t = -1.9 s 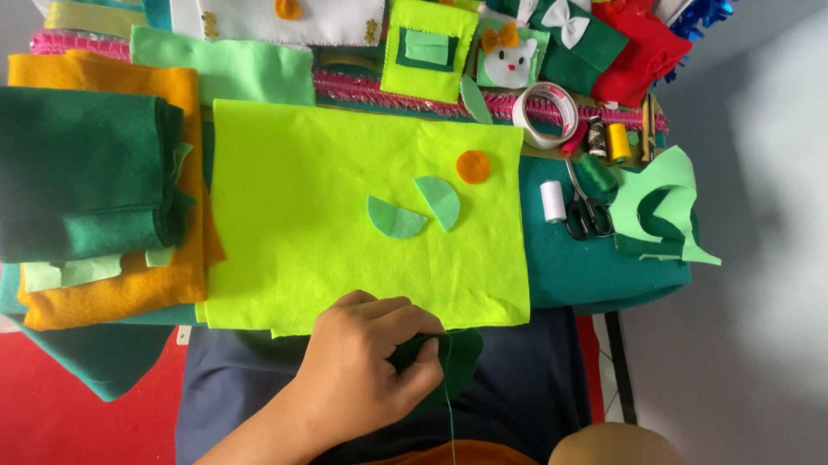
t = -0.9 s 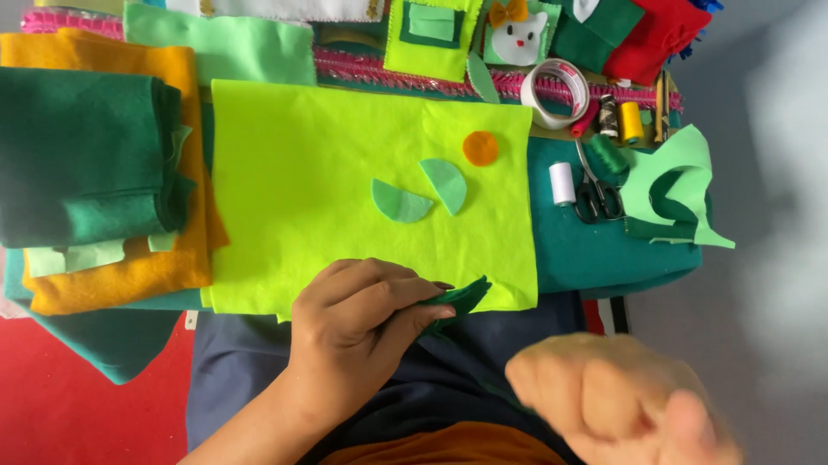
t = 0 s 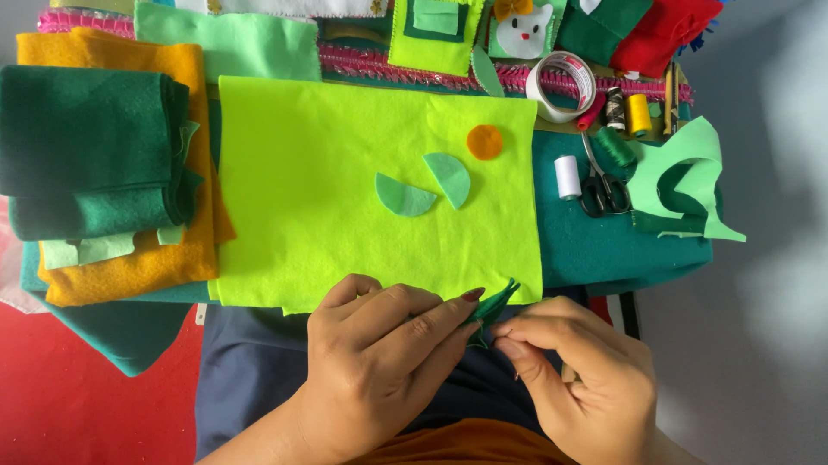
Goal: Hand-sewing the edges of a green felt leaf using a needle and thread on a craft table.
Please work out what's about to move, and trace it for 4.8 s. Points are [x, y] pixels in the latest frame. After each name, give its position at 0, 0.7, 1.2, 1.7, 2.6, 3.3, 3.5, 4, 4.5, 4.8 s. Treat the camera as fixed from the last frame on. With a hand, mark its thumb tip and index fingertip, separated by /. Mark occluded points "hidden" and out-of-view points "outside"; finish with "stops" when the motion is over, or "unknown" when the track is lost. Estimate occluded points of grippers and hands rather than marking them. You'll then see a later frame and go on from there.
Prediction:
dark green felt leaf: [489, 311] [494, 313] [496, 322] [497, 359] [492, 413] [497, 432] [487, 410] [473, 410] stops
sewing needle with green thread: [493, 333] [486, 339] [498, 348] [499, 361] [508, 337] [525, 249] [510, 325] [510, 346] [536, 291] [585, 238]
left hand: [475, 317]/[471, 302] [473, 328]/[473, 314] [475, 330]/[474, 328] [482, 348]/[477, 332] [489, 378]/[494, 378] [488, 403]/[498, 403] [486, 380]/[490, 378] [486, 362]/[484, 364] [480, 366]/[484, 367] [485, 375]/[492, 376]
right hand: [507, 339]/[499, 335] [508, 350]/[488, 346] [501, 366]/[521, 346] [476, 435]/[546, 370] [523, 303]/[514, 320] [536, 241]/[531, 245] [518, 318]/[512, 318] [525, 343]/[524, 336] [545, 284]/[536, 291] [616, 224]/[594, 222]

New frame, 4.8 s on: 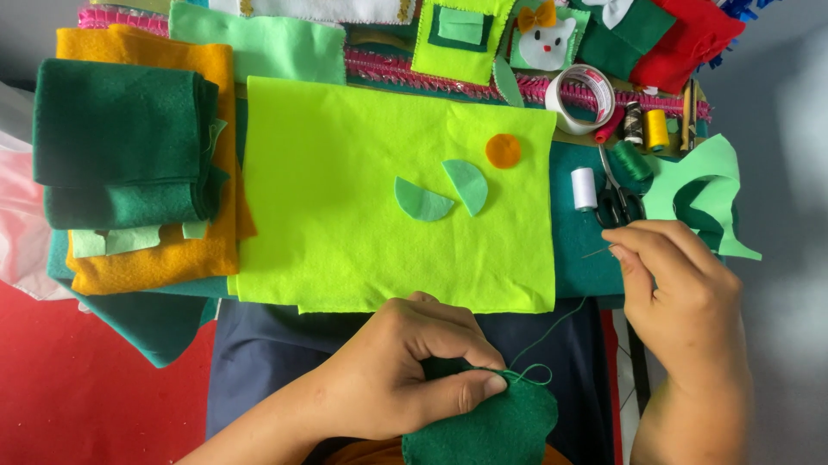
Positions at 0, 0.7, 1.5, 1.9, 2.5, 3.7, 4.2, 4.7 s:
dark green felt leaf: [489, 421] [487, 400] [489, 398] [484, 400] [474, 398] [463, 387] [481, 349] [512, 310]
sewing needle with green thread: [599, 252] [543, 336] [521, 334] [512, 343] [509, 335] hidden hidden hidden
left hand: [502, 384]/[508, 385] [499, 354]/[499, 358] [502, 350]/[500, 351] [498, 352]/[500, 349] [497, 366]/[494, 356] [488, 362]/[489, 358] [485, 338]/[480, 337] [496, 318]/[503, 306]
right hand: [631, 239]/[608, 236] [546, 318]/[536, 320] [542, 304]/[519, 316] [524, 328]/[507, 328] [542, 338]/[520, 327] unknown

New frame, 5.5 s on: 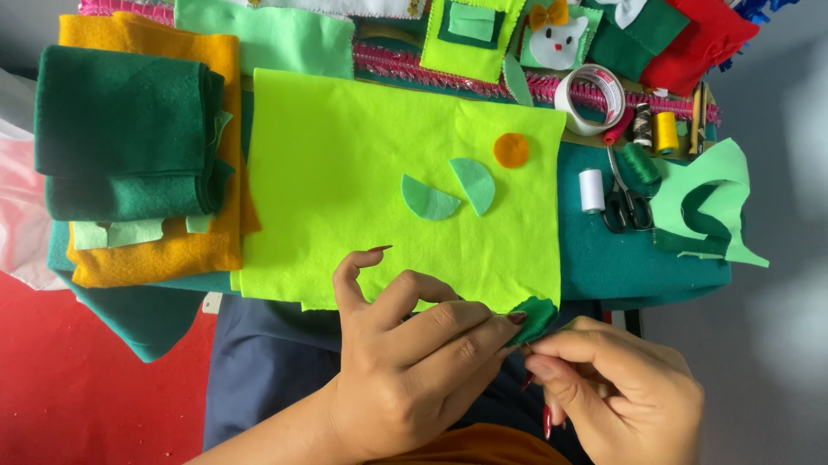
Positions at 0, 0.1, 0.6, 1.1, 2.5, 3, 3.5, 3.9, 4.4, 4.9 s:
dark green felt leaf: [532, 320] [530, 321] [532, 323] [536, 339] [578, 428] [518, 369] [508, 387] [492, 400] stops
sewing needle with green thread: [528, 347] [529, 347] [532, 352] [533, 368] [534, 269] [546, 348] [531, 361] [558, 360] [557, 369] [519, 355]
left hand: [506, 326]/[510, 329] [508, 326]/[508, 327] [504, 330]/[508, 335] [520, 347]/[514, 343] [524, 412]/[552, 421] [514, 366]/[514, 357] [517, 366]/[514, 362] [502, 372]/[508, 371] stops
right hand: [529, 352]/[529, 360] [530, 354]/[530, 362] [532, 357]/[534, 371] [527, 441]/[618, 368] [543, 239]/[541, 240] [558, 328]/[544, 324] [557, 337]/[535, 336] [561, 356]/[555, 341] [571, 363]/[564, 356] [541, 340]/[529, 337]

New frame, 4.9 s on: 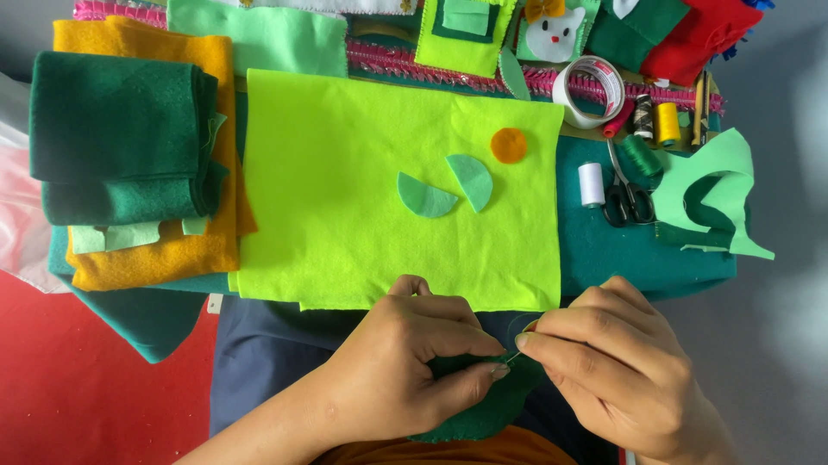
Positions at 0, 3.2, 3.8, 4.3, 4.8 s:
dark green felt leaf: [486, 406] [461, 303] [520, 323] [522, 323] [530, 334]
sewing needle with green thread: [514, 357] hidden [516, 346] [522, 350] [524, 335]
left hand: [499, 371]/[505, 370] [482, 295]/[480, 295] [503, 330]/[505, 325] [501, 332]/[504, 337] [510, 334]/[512, 342]

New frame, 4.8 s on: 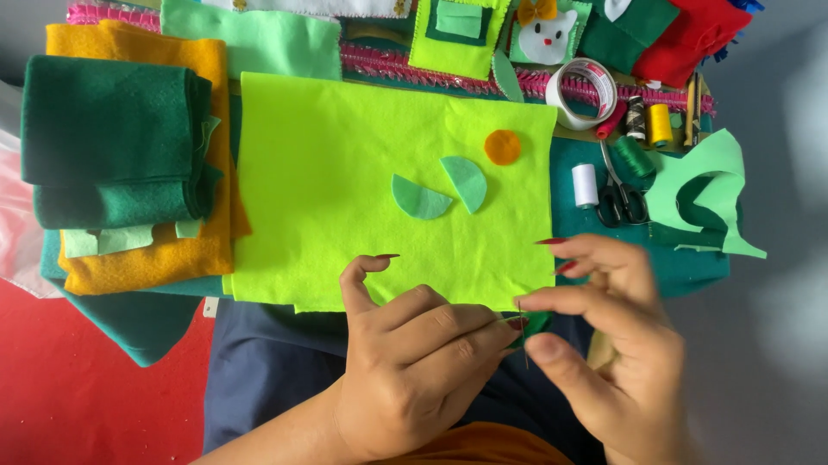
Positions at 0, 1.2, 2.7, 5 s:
dark green felt leaf: [529, 327] [525, 353] [485, 395] [521, 330]
sewing needle with green thread: [523, 329] [550, 258] [533, 359] hidden
left hand: [509, 328]/[511, 335] [512, 353]/[519, 348] [503, 355]/[507, 351] [506, 324]/[509, 313]
right hand: [546, 335]/[528, 306] [569, 264]/[566, 261] [544, 346]/[532, 336] [557, 404]/[544, 385]

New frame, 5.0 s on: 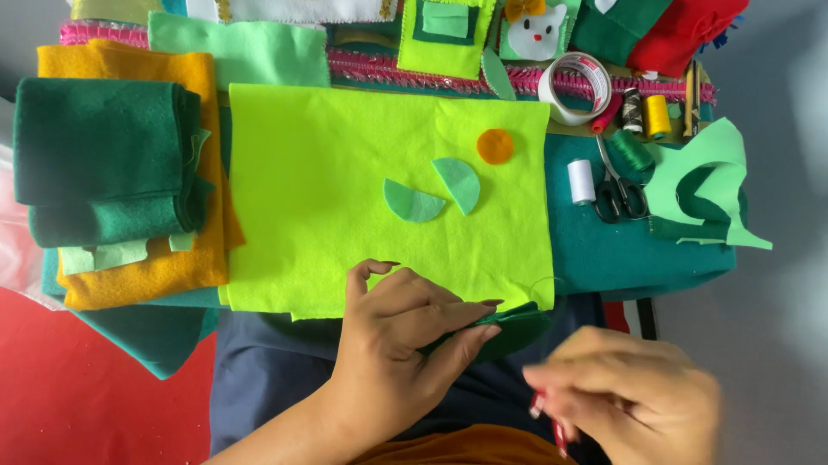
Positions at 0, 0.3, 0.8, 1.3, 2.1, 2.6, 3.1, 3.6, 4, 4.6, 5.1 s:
dark green felt leaf: [507, 333] [509, 327] [510, 330] [500, 353] [491, 349] [489, 340] [479, 325] [499, 379] [490, 394] [481, 396] [458, 409]
sewing needle with green thread: hidden [517, 349] [511, 351] [502, 353] [474, 286] [467, 278] [456, 271] [499, 321] [515, 282] [502, 318] [549, 327]
left hand: [493, 328]/[495, 316] [493, 334]/[487, 331] [494, 334]/[490, 337] [488, 340]/[488, 337] [473, 316]/[473, 318] [465, 308]/[466, 309] [458, 303]/[457, 304] [490, 341]/[494, 330] [494, 346]/[505, 336] [490, 341]/[502, 337] [481, 352]/[492, 352]
right hand: [549, 407]/[535, 388] [515, 367]/[508, 347] [516, 367]/[514, 360] [558, 435]/[629, 346] unknown

